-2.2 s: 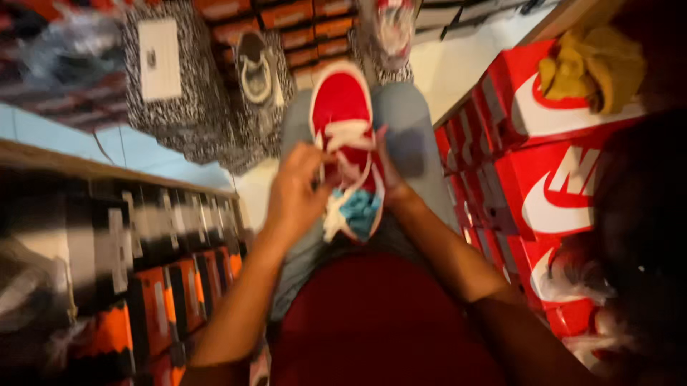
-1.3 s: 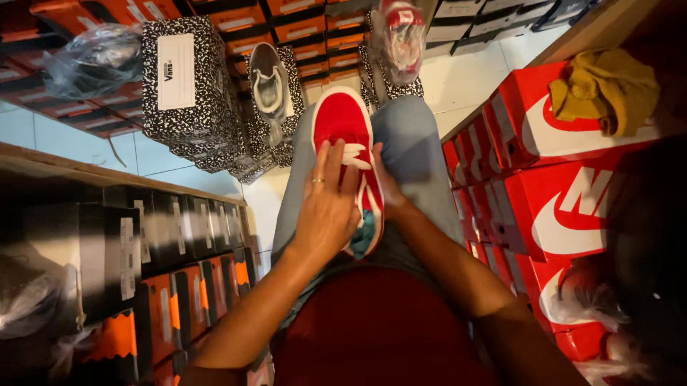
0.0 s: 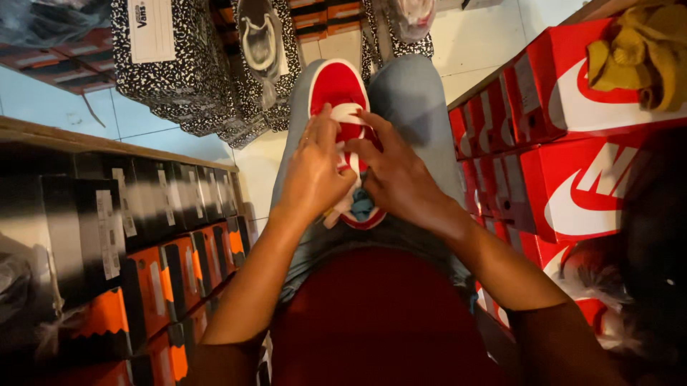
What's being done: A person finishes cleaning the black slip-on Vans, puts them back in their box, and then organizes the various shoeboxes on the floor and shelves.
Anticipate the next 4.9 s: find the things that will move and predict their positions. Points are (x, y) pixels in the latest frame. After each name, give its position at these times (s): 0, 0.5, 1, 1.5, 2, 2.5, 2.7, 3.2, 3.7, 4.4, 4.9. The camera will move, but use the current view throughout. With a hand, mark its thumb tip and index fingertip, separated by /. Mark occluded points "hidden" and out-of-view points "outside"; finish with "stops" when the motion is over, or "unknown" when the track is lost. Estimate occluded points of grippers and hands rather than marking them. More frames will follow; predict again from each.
red sneaker with white laces: (346, 139) (343, 145) (349, 145) (346, 146) (350, 144) (326, 153) (318, 154) (331, 154) (321, 154) (318, 148) (308, 159)
left hand: (348, 171)/(342, 137) (341, 163)/(330, 130) (353, 146)/(341, 125) (353, 100)/(325, 106) (352, 172)/(353, 111) (306, 141)/(311, 105) (319, 153)/(310, 120) (335, 182)/(325, 117) (314, 151)/(303, 124) (300, 169)/(331, 119) (305, 156)/(312, 111)
right hand: (371, 178)/(343, 150) (358, 174)/(353, 160) (362, 166)/(355, 156) (336, 224)/(319, 204) (325, 239)/(318, 195) (339, 221)/(337, 217) (346, 205)/(317, 180) (343, 165)/(335, 160) (357, 194)/(339, 181) (313, 191)/(310, 181) (335, 236)/(313, 211)

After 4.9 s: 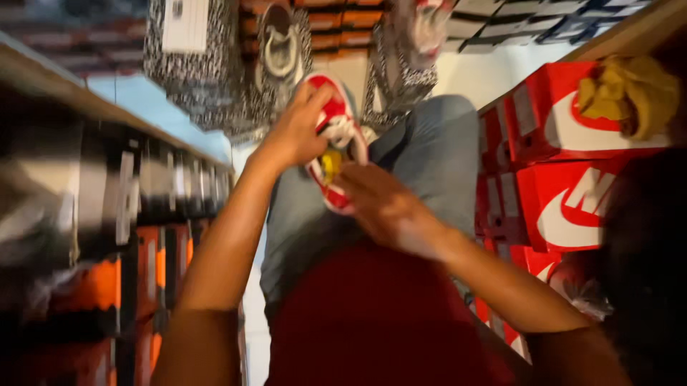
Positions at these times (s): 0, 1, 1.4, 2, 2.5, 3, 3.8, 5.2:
red sneaker with white laces: (333, 143) (337, 141) (336, 141) (347, 139) (342, 139) (352, 141) (337, 130) (330, 145)
left hand: (324, 145)/(338, 102) (337, 152)/(354, 107) (327, 155)/(358, 112) (337, 172)/(339, 115) (332, 178)/(328, 176) (341, 185)/(339, 169) (384, 199)/(392, 182) (326, 138)/(330, 121)
right hand: (355, 214)/(337, 188) (358, 189)/(359, 189) (347, 184)/(336, 164) (353, 175)/(353, 171) (352, 191)/(347, 178) (358, 199)/(348, 171) (333, 192)/(334, 178) (340, 189)/(333, 178)

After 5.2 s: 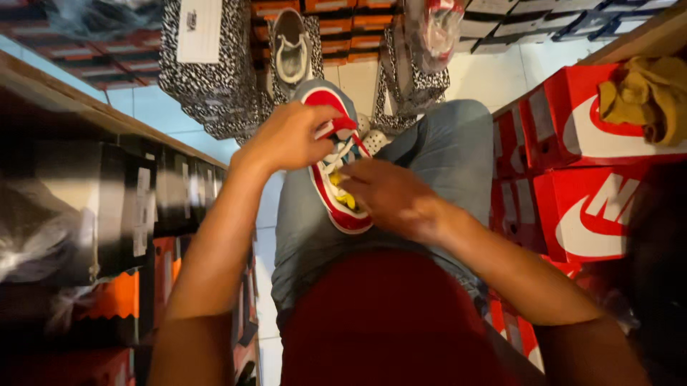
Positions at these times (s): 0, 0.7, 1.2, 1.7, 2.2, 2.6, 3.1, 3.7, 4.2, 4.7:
red sneaker with white laces: (337, 159) (337, 156) (334, 155) (335, 154) (335, 163) (351, 159) (344, 174) (365, 164) (368, 170) (378, 172)
left hand: (334, 153)/(337, 135) (317, 177)/(342, 146) (327, 175)/(349, 147) (334, 176)/(351, 151) (365, 201)/(363, 177) (375, 212)/(381, 191) (357, 251)/(324, 210) (389, 211)/(324, 153) (346, 229)/(332, 159) (369, 231)/(340, 161)
right hand: (348, 202)/(341, 191) (343, 218)/(328, 201) (339, 209)/(332, 202) (334, 220)/(326, 201) (402, 205)/(389, 208) (379, 150)/(361, 139) (380, 200)/(383, 146) (390, 192)/(381, 157) (407, 199)/(386, 159) (382, 226)/(369, 191)

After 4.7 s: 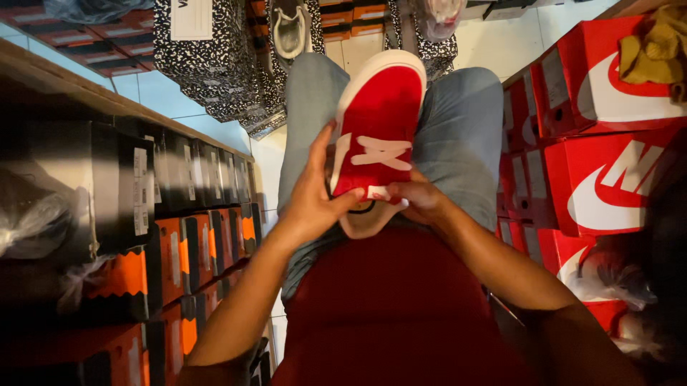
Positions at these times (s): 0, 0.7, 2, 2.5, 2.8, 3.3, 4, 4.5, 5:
red sneaker with white laces: (378, 143) (379, 134) (375, 140) (363, 144) (365, 142) (353, 150) (340, 149) (380, 173) (383, 143)
left hand: (368, 203)/(337, 131) (348, 196)/(340, 136) (354, 194)/(329, 131) (333, 181)/(321, 132) (334, 177)/(326, 149) (324, 188)/(315, 160) (369, 222)/(325, 156) (397, 261)/(330, 164) (370, 207)/(337, 146)
right hand: (384, 199)/(370, 163) (354, 181)/(376, 127) (372, 191)/(401, 121) (366, 199)/(396, 122) (367, 198)/(399, 124) (366, 210)/(390, 124) (376, 219)/(378, 130) (380, 248)/(365, 224) (360, 205)/(374, 149)

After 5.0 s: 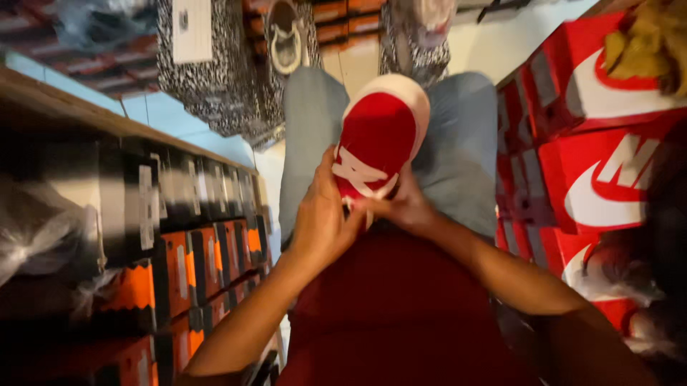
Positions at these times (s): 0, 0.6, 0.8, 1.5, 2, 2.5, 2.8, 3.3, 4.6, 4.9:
red sneaker with white laces: (376, 148) (370, 152) (373, 153) (374, 150) (382, 151) (378, 149) (361, 150) (396, 160) (401, 177) (402, 180)
left hand: (366, 210)/(331, 153) (370, 222)/(335, 138) (374, 220)/(334, 142) (375, 205)/(335, 138) (374, 207)/(342, 145) (406, 229)/(337, 134) (379, 184)/(350, 111) (399, 240)/(366, 127) (389, 221)/(408, 155) (398, 196)/(405, 170)
right hand: (357, 209)/(368, 155) (381, 211)/(377, 147) (377, 214)/(373, 149) (372, 213)/(374, 145) (374, 214)/(378, 155) (370, 214)/(374, 147) (385, 226)/(400, 118) (408, 151)/(431, 98) (414, 225)/(416, 155) (414, 220)/(417, 169)

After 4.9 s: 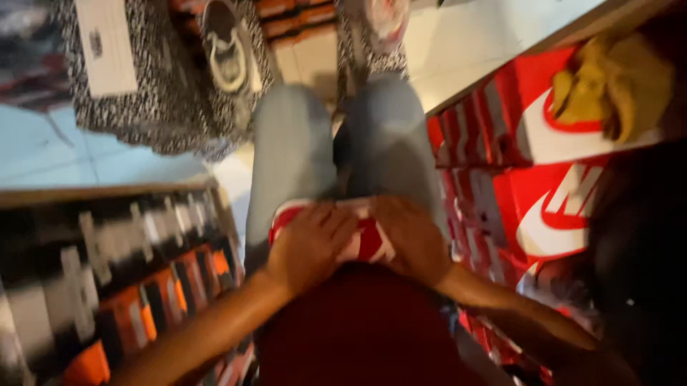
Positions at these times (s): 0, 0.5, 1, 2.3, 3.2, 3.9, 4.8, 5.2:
red sneaker with white laces: (356, 229) (340, 211) (362, 208) (371, 196) (381, 203) (311, 197) (292, 205) (297, 206)
mustard yellow cloth: (610, 86) (610, 86) (610, 86) (610, 86) (610, 86) (566, 215) (306, 184) (318, 159)
left hand: (353, 251)/(358, 225) (349, 217)/(353, 195) (371, 211)/(383, 208) (368, 200)/(361, 186) (366, 191)/(364, 209) (308, 211)/(312, 193) (298, 197)/(300, 180) (305, 202)/(308, 184)
right hand: (372, 266)/(372, 214) (377, 217)/(363, 199) unknown

